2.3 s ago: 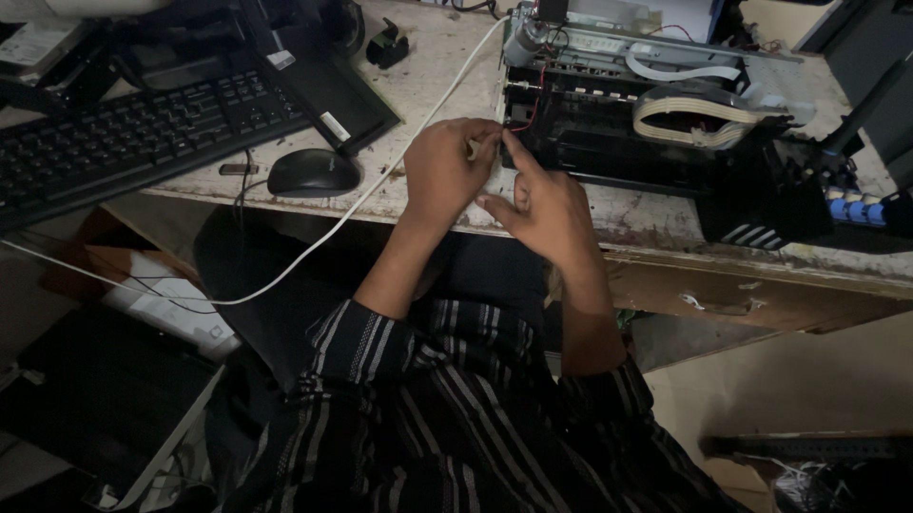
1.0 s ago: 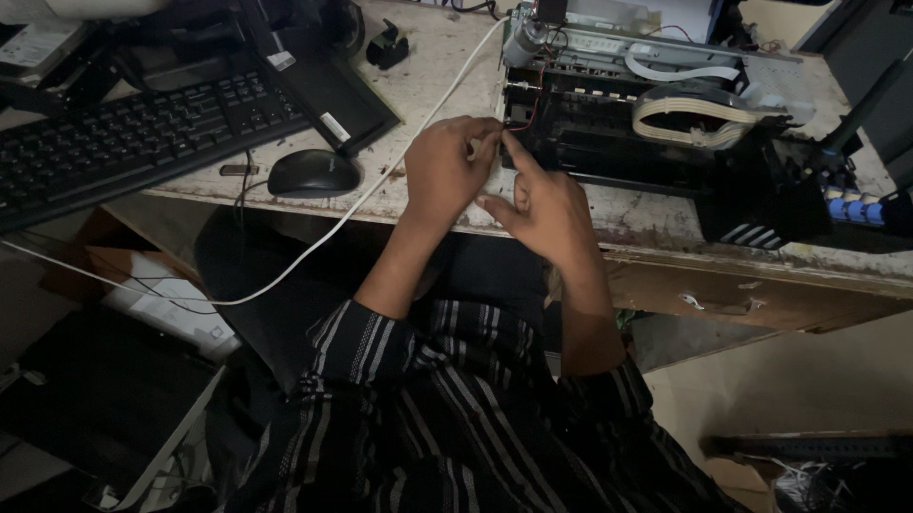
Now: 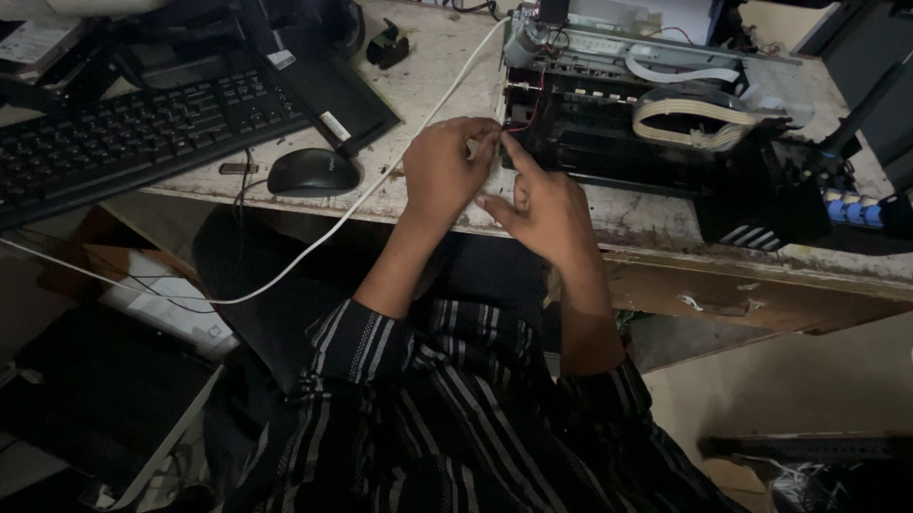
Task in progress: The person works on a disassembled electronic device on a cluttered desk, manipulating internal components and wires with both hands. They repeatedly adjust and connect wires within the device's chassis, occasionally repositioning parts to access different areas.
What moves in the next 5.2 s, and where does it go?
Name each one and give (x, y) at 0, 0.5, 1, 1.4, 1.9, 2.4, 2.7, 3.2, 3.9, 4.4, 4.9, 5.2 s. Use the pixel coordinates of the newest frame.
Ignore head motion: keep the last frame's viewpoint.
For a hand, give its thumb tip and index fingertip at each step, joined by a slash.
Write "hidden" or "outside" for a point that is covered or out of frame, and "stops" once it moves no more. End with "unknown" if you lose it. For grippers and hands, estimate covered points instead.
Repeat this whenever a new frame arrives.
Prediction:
right hand: (483, 206)/(507, 134) (482, 207)/(508, 135) (480, 209)/(507, 130) (481, 210)/(509, 130) (481, 210)/(509, 132) (483, 211)/(510, 133) (483, 208)/(508, 133) (616, 83)/(615, 83) (520, 117)/(568, 65) (524, 129)/(577, 74) (520, 138)/(569, 70) (513, 132)/(563, 65)

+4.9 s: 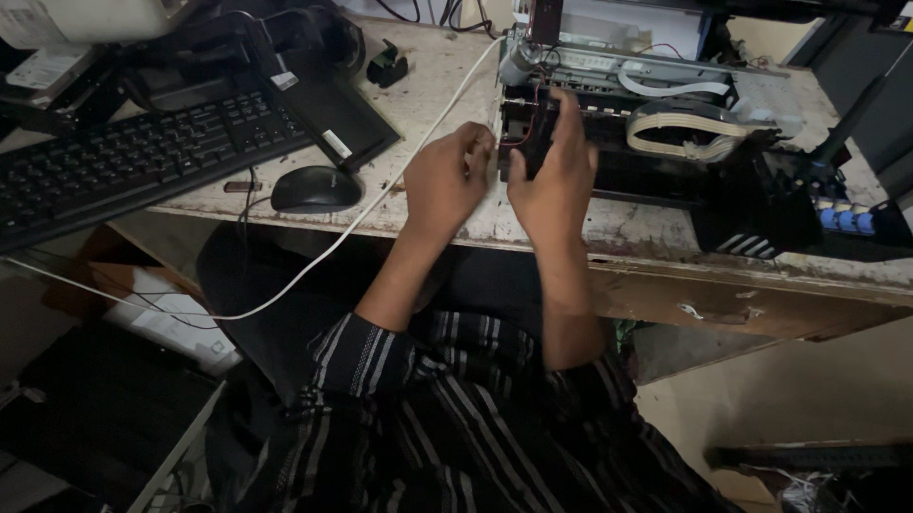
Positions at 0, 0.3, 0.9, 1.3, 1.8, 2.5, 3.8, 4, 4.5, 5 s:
left hand: (486, 146)/(488, 138) (486, 144)/(486, 136) (490, 144)/(490, 140) (485, 141)/(489, 136) (486, 136)/(489, 137) (482, 129)/(487, 129) (506, 157)/(510, 148) (504, 158)/(506, 147) (505, 157)/(502, 148) (501, 167)/(500, 158)
right hand: (513, 156)/(559, 92) (507, 150)/(553, 87) (507, 149)/(562, 84) (511, 151)/(556, 83) (499, 152)/(556, 80) (498, 154)/(555, 80) (536, 154)/(531, 155) (530, 156)/(528, 154) (516, 161)/(515, 154) (513, 169)/(511, 164)

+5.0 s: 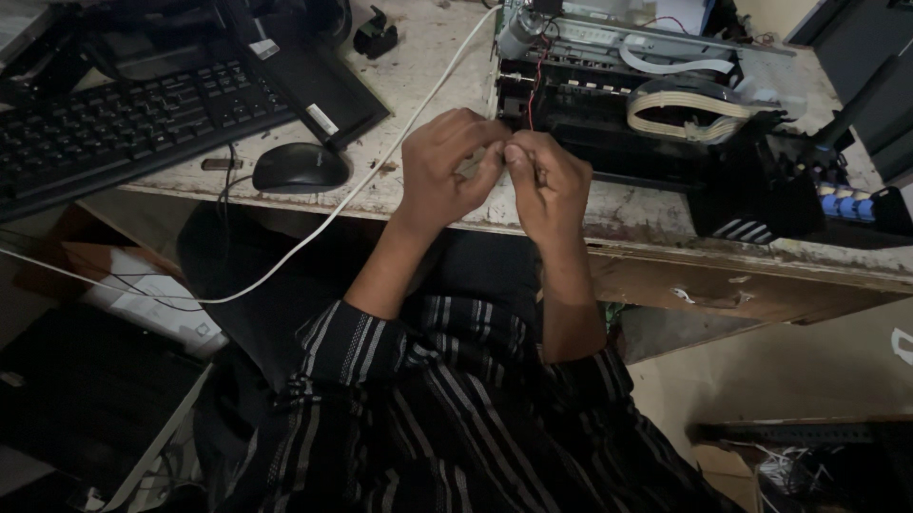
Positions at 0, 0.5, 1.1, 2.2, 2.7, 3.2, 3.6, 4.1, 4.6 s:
right hand: (512, 147)/(510, 141) (511, 148)/(513, 151) (527, 147)/(527, 153) (518, 140)/(517, 138) (516, 144)/(514, 140) (514, 145)/(506, 144) (515, 147)/(510, 145) stops

